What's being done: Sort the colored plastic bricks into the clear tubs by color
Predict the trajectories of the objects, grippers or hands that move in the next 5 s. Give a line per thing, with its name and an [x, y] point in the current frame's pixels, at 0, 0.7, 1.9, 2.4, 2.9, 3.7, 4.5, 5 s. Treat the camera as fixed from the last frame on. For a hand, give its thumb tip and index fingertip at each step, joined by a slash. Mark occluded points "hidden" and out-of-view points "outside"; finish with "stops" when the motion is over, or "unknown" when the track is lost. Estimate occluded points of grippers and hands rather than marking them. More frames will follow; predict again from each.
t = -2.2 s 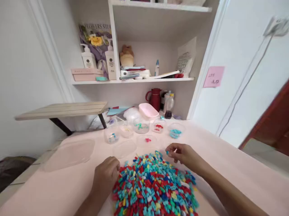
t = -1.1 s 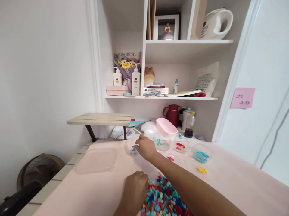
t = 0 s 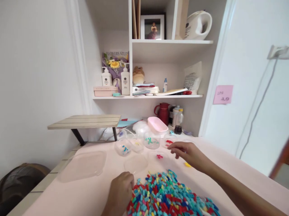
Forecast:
left hand: [126, 187]/[132, 192] [113, 167]/[120, 153] [128, 153]/[130, 150] [135, 165]/[132, 162] [143, 178]/[142, 174] stops
right hand: [173, 150]/[169, 151] [209, 160]/[200, 156] [210, 154]/[201, 153] [193, 176]/[186, 176] [189, 185]/[180, 182] [192, 180]/[190, 179] [199, 192]/[192, 188] [203, 189]/[197, 186]

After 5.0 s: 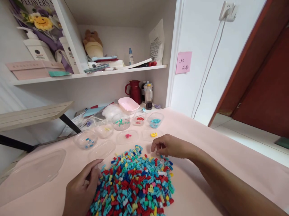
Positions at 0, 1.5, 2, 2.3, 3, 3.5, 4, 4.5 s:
small blue brick: hidden hidden [152, 162] [148, 158] [79, 140] hidden hidden hidden
left hand: [98, 168]/[100, 163] [102, 169]/[104, 164] [101, 169]/[105, 164] [99, 172]/[107, 165] [95, 176]/[107, 167] [96, 171]/[105, 165] [100, 169]/[105, 164] [101, 169]/[105, 165]
right hand: [159, 155]/[155, 154] [158, 165]/[154, 163] [158, 165]/[155, 163] [152, 161]/[151, 159] [80, 136]/[85, 135] [117, 134]/[116, 137] [147, 142]/[142, 143] [144, 151]/[138, 144]

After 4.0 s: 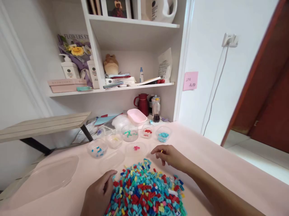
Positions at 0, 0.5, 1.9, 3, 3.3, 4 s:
right hand: [157, 156]/[152, 157] [153, 164]/[147, 157] [159, 164]/[154, 164] [167, 159]/[162, 158] [168, 174]/[159, 171] [164, 170]/[156, 167]

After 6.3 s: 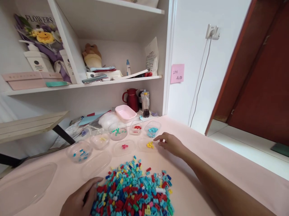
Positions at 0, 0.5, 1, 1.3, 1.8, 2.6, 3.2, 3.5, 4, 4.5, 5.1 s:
right hand: [160, 143]/[154, 141] [178, 178]/[163, 171] [166, 170]/[155, 167] [164, 172]/[157, 168] [170, 183]/[157, 171] [165, 172]/[152, 167] [165, 174]/[153, 166] [166, 172]/[155, 168] [164, 169]/[159, 168] [164, 168]/[160, 169] [162, 163]/[158, 164]

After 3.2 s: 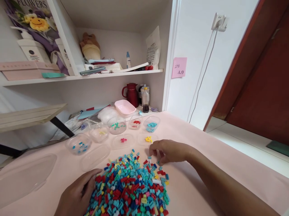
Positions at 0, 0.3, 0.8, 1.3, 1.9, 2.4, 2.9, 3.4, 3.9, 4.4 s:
small turquoise brick: [149, 157] [152, 158] [152, 158] [152, 158] [152, 158] [152, 158] [152, 158] [145, 158] [145, 158] [148, 119]
right hand: [162, 166]/[151, 159] [163, 164]/[152, 161] [161, 162]/[157, 161] [161, 161]/[157, 162] [160, 156]/[156, 157] [151, 156]/[140, 150] [156, 152]/[146, 151] [153, 157]/[150, 159] [153, 158]/[151, 159] [153, 119]/[149, 118]

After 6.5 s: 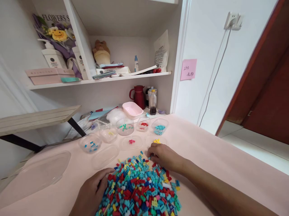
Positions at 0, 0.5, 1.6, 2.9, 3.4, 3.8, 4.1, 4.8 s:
small turquoise brick: [149, 158] [160, 130] hidden hidden hidden hidden hidden hidden
right hand: [154, 158]/[150, 160] [162, 132]/[160, 132] [155, 154]/[148, 155] [166, 162]/[159, 161] [169, 166]/[162, 165] [155, 160]/[147, 157] [155, 160]/[149, 159] [156, 159]/[152, 163]

